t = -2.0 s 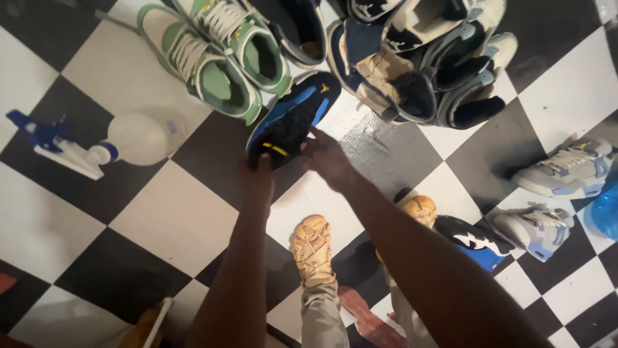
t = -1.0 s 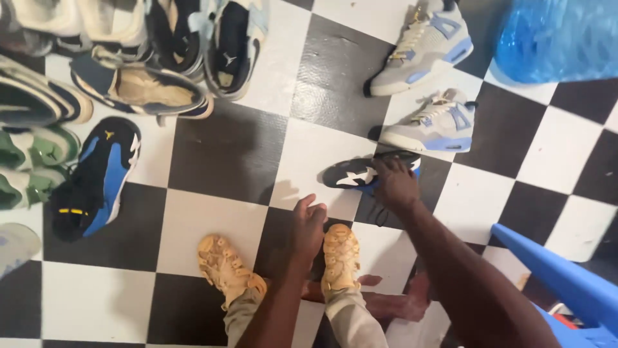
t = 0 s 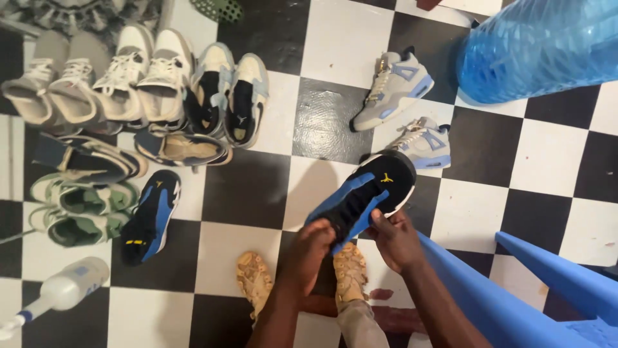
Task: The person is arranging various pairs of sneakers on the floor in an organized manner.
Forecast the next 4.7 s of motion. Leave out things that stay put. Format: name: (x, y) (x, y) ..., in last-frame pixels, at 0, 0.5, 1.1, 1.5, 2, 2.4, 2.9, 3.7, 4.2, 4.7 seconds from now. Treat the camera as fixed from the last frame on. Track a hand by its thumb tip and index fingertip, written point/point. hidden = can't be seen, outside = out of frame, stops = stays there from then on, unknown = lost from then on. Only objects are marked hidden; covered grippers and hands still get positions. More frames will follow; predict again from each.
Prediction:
black and blue sneaker: (152, 217) (152, 217) (152, 217) (152, 217) (152, 217) (152, 217) (152, 217) (152, 217) (152, 217) (169, 192)
black and blue sneaker: (362, 198) (334, 198) (319, 199) (329, 190) (327, 189) (324, 185) (322, 186) (218, 217) (195, 208) (203, 198)
left hand: (328, 229)/(332, 231) (305, 244)/(305, 229) (282, 224)/(286, 220) (286, 219)/(291, 220) (296, 224)/(285, 232) (295, 222)/(293, 210) (295, 220)/(295, 213) (217, 244)/(215, 249) (187, 237)/(185, 238) (157, 231)/(156, 232)
right hand: (374, 210)/(373, 198) (365, 187)/(356, 181) (346, 187)/(342, 175) (354, 182)/(354, 172) (353, 180)/(351, 177) (355, 173)/(351, 162) (353, 177)/(350, 176) (256, 248)/(258, 233) (218, 237)/(222, 231) (207, 229)/(210, 204)

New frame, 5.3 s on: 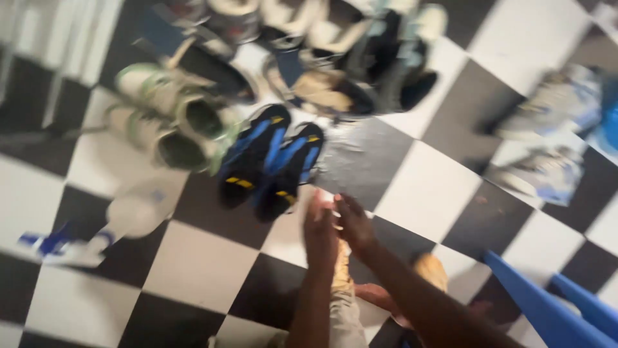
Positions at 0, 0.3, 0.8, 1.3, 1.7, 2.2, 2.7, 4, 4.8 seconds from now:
grey and light blue sneaker: (537, 172) (537, 172) (537, 172) (569, 208) (583, 224) (501, 191) (409, 181) (475, 187) (475, 187)
grey and light blue sneaker: (548, 104) (548, 104) (548, 104) (548, 104) (548, 104) (548, 104) (551, 114) (411, 161) (384, 103)
left hand: (326, 205)/(319, 192) (380, 199)/(373, 172) (535, 226)/(514, 216) (552, 224)/(532, 210) (565, 233)/(589, 186) (468, 196)/(451, 194) (396, 210)/(385, 208) (462, 167)/(443, 174) (431, 164)/(412, 161)
right hand: (337, 205)/(347, 198) (384, 204)/(366, 201) (503, 230)/(486, 227) (518, 210)/(509, 210) (538, 258)/(537, 240) (529, 190)/(517, 182) (518, 128)/(503, 142) (531, 144)/(523, 143) (444, 193)/(438, 196)

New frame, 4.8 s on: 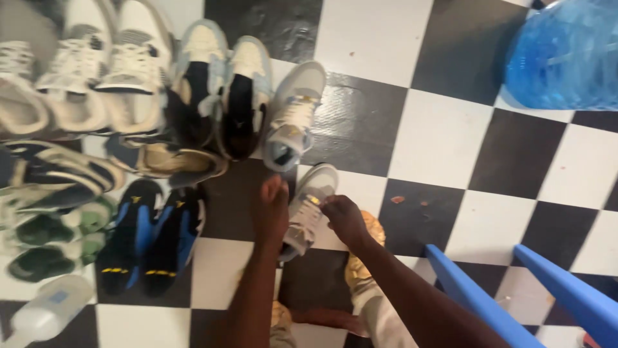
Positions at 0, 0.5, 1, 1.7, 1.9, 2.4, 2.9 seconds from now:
grey and light blue sneaker: (308, 209) (301, 197) (312, 144) (244, 201) stops
left hand: (286, 185)/(278, 182) (276, 228)/(270, 222) (289, 220)/(287, 213) (139, 319)/(177, 264) outside/(93, 305) outside/(115, 347) outside
right hand: (322, 206)/(324, 208) (307, 232)/(313, 219) (331, 172)/(332, 160) (164, 316)/(173, 277) outside/(93, 342) outside outside

